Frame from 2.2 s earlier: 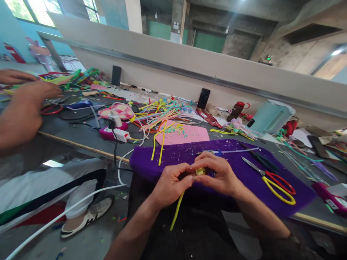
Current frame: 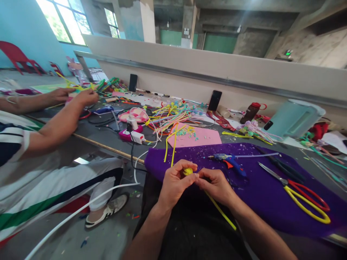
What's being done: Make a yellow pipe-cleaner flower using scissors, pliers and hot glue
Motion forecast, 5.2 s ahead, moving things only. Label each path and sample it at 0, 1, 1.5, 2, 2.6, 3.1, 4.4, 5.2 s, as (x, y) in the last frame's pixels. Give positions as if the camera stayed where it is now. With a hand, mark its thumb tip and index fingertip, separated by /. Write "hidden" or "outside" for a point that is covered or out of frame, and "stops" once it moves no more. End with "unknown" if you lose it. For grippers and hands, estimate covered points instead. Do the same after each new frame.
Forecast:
yellow pipe-cleaner flower: (206, 192) (208, 192) (182, 170) (204, 181) (198, 175) (197, 180) (197, 183) (197, 177)
left hand: (198, 176)/(195, 168) (195, 171)/(191, 160) (176, 160)/(172, 150) (201, 170)/(196, 159) (198, 170)/(197, 169) (197, 171)/(195, 171) (196, 171)/(194, 172) (196, 164)/(194, 166)
right hand: (195, 179)/(199, 187) (197, 179)/(198, 186) (202, 201)/(205, 209) (203, 187)/(200, 187) (195, 179)/(200, 191) (197, 191)/(199, 200) (196, 193)/(196, 201) (239, 157)/(232, 152)

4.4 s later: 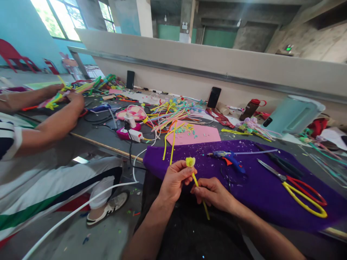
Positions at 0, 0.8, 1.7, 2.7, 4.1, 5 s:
yellow pipe-cleaner flower: (196, 181) (196, 175) (194, 176) (191, 177) (198, 172) (202, 168)
blue hot glue gun: (228, 157) (228, 157) (227, 158) (235, 149) (217, 159) (224, 160)
left hand: (194, 169)/(192, 170) (194, 162)/(193, 164) (190, 161)/(191, 163) (186, 161)/(187, 161) (192, 159)/(192, 159) (196, 155)/(195, 157)
right hand: (195, 190)/(195, 199) (238, 154)/(231, 149) (229, 162)/(235, 159) (238, 159)/(240, 156) (220, 170)/(214, 175) (225, 170)/(218, 173)

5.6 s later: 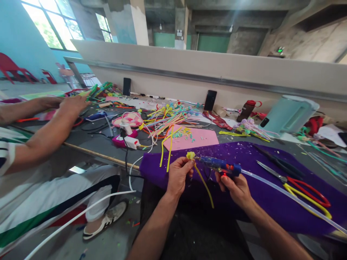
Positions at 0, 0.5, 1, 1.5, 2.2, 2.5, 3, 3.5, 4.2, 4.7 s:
right hand: (223, 177)/(219, 182) (221, 177)/(218, 182) (219, 178)/(220, 186) (219, 178)/(218, 184) (219, 178)/(219, 184) (219, 179)/(218, 185) (218, 178)/(221, 187) (219, 179)/(222, 188) (218, 179)/(221, 189) (226, 175)/(224, 182)

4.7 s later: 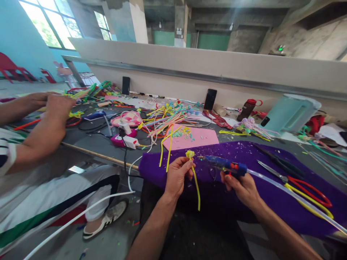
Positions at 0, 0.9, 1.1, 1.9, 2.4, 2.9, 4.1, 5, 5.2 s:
yellow pipe-cleaner flower: (195, 176) (202, 184) (204, 183) (212, 175) (194, 174) (182, 177) (173, 179) (171, 179) (171, 181)
blue hot glue gun: (227, 165) (234, 160) stops
left hand: (192, 161)/(192, 161) (198, 167)/(198, 167) (199, 168)/(197, 168) (195, 162)/(192, 174) (192, 166)/(194, 166) (178, 163)/(181, 165) (171, 166)/(174, 168) stops
right hand: (226, 176)/(224, 182) (219, 181)/(214, 179) (201, 178)/(200, 181) (209, 167)/(210, 172) (193, 172)/(193, 177) (202, 141)/(202, 144) (186, 135)/(185, 134) (185, 130)/(186, 128) unknown

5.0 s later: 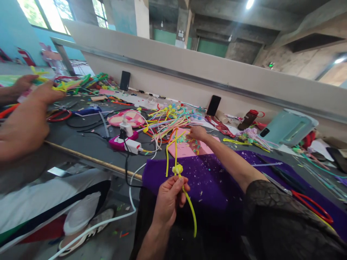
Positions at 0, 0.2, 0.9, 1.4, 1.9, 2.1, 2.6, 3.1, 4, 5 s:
yellow pipe-cleaner flower: (186, 194) (185, 195) (206, 187) (211, 192) (212, 193) (212, 194) (213, 203) (210, 204) (208, 203) (208, 206)
tiny yellow flower-center piece: hidden hidden (204, 165) (207, 177) (210, 177) (212, 177) (214, 183) (213, 184) (220, 169) hidden
left hand: (184, 178)/(186, 181) (183, 179)/(185, 182) (201, 169)/(201, 170) (207, 173)/(205, 177) (209, 174)/(207, 180) (210, 176)/(208, 181) (213, 181)/(211, 187) (211, 180)/(210, 187) (210, 178)/(212, 186) (215, 182)/(216, 191)

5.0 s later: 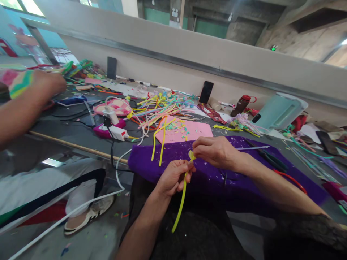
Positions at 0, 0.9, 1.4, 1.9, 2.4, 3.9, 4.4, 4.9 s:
yellow pipe-cleaner flower: (185, 185) (185, 185) (181, 184) (188, 186) (187, 185) (193, 169) stops
left hand: (193, 163)/(194, 171) (192, 163)/(194, 171) (188, 161)/(191, 169) (196, 165)/(195, 174) (195, 165)/(195, 173) (181, 174)/(178, 145) (181, 169)/(181, 153) (176, 165)/(177, 149)
right hand: (199, 154)/(196, 157) (200, 154)/(196, 156) (209, 157)/(202, 153) (197, 165)/(190, 161) (198, 163)/(195, 164) (190, 172)/(193, 182) (190, 175)/(194, 184) (191, 174)/(190, 179)

